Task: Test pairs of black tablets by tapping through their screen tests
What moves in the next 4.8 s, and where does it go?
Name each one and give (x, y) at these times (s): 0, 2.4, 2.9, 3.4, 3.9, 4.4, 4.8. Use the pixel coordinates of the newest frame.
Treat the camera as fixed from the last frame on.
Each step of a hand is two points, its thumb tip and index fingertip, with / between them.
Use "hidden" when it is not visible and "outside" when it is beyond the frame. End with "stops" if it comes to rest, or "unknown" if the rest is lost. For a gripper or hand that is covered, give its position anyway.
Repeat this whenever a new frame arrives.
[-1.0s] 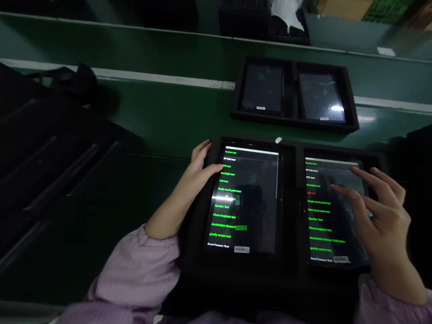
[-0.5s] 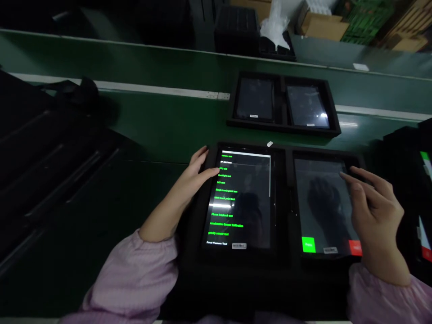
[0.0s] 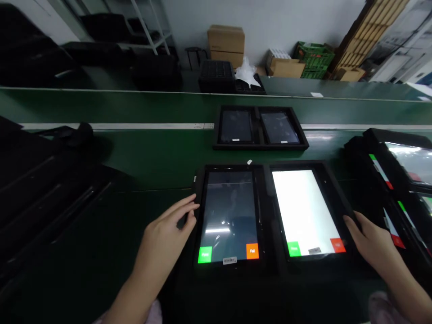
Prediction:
black foam tray with two tablets: (269, 221) hidden hidden (379, 136) stops
black foam tray with two tablets: (259, 128) (259, 128) (263, 125) (250, 203) (243, 224) stops
left hand: (191, 209)/(195, 207) (264, 147)/(260, 146) (236, 146)/(233, 146) (194, 251)/(191, 253) (234, 195)/(233, 169) (238, 179)/(238, 163) (236, 174)/(236, 162)

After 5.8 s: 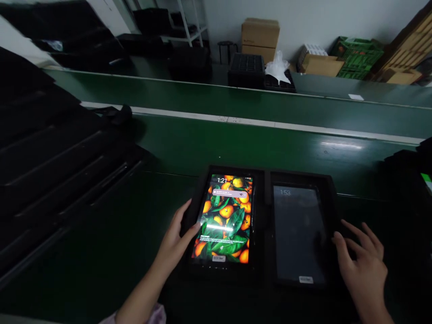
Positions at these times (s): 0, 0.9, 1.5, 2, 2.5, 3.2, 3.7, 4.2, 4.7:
left hand: (197, 219)/(191, 201) (195, 208)/(189, 198) (207, 197)/(197, 179) (208, 218)/(194, 191) (210, 222)/(194, 192) (209, 212)/(192, 189) (207, 223)/(193, 195) (205, 216)/(195, 195) (202, 206)/(196, 192)
right hand: (334, 238)/(332, 245) (327, 226)/(324, 215) (334, 213)/(323, 209) (296, 252)/(284, 249) (299, 248)/(288, 247) (314, 244)/(299, 240) (319, 240)/(307, 237) (317, 213)/(309, 206) (321, 213)/(313, 207)

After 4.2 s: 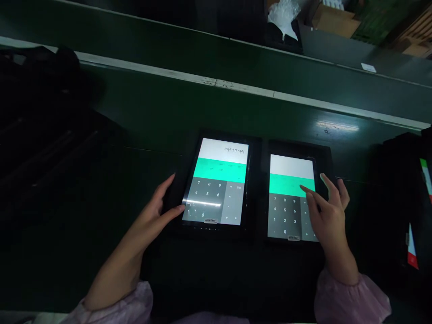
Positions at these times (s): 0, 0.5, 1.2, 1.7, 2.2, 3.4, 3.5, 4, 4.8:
left hand: (186, 199)/(176, 174) (182, 187)/(176, 171) (180, 187)/(174, 172) (181, 186)/(175, 172) (175, 183)/(174, 172) (174, 180)/(173, 171) (175, 181)/(175, 172) (178, 180)/(183, 169) (173, 183)/(185, 173)
right hand: (309, 197)/(302, 189) (313, 197)/(306, 190) (298, 202)/(290, 197) (316, 197)/(308, 190) (309, 199)/(301, 189) (333, 220)/(317, 217) (326, 216)/(312, 213) (244, 206)/(236, 200) (249, 194)/(241, 194)

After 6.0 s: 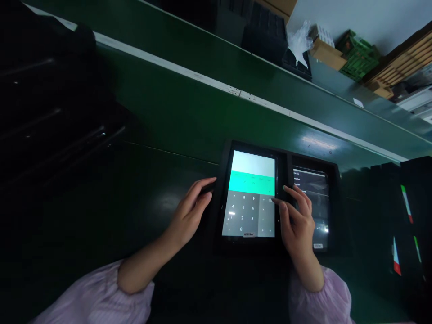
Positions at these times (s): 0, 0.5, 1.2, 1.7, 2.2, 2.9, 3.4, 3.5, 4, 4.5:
left hand: (210, 191)/(216, 181) (211, 192)/(216, 181) (229, 192)/(219, 168) (225, 189)/(219, 168) (217, 191)/(219, 169) (209, 176)/(207, 161) (212, 163)/(206, 149) (208, 164)/(203, 151) (209, 170)/(202, 155) (215, 177)/(204, 156)
right hand: (281, 204)/(270, 201) (275, 196)/(266, 187) (257, 207)/(245, 198) (268, 196)/(260, 188) (272, 197)/(262, 188) (309, 198)/(297, 188) (332, 208)/(319, 198) (336, 208)/(321, 198) (334, 209)/(319, 204) (318, 209)/(309, 196)

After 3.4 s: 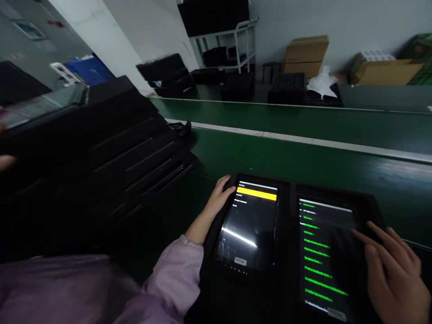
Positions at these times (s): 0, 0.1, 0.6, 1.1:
left hand: (235, 186)/(233, 176) (230, 186)/(230, 177) (229, 190)/(229, 180) (234, 197)/(231, 181)
right hand: (366, 251)/(351, 235) (367, 250)/(351, 235) (367, 252)/(349, 243) (343, 248)/(334, 230)

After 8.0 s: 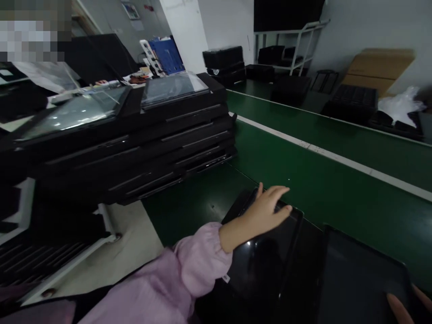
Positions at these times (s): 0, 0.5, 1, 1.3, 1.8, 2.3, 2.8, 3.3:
left hand: (288, 208)/(289, 191) (251, 212)/(255, 199) (266, 224)/(263, 198) (265, 200)/(260, 183) (269, 199)/(267, 187) (262, 231)/(261, 207) (260, 273)/(259, 220) (263, 273)/(261, 219)

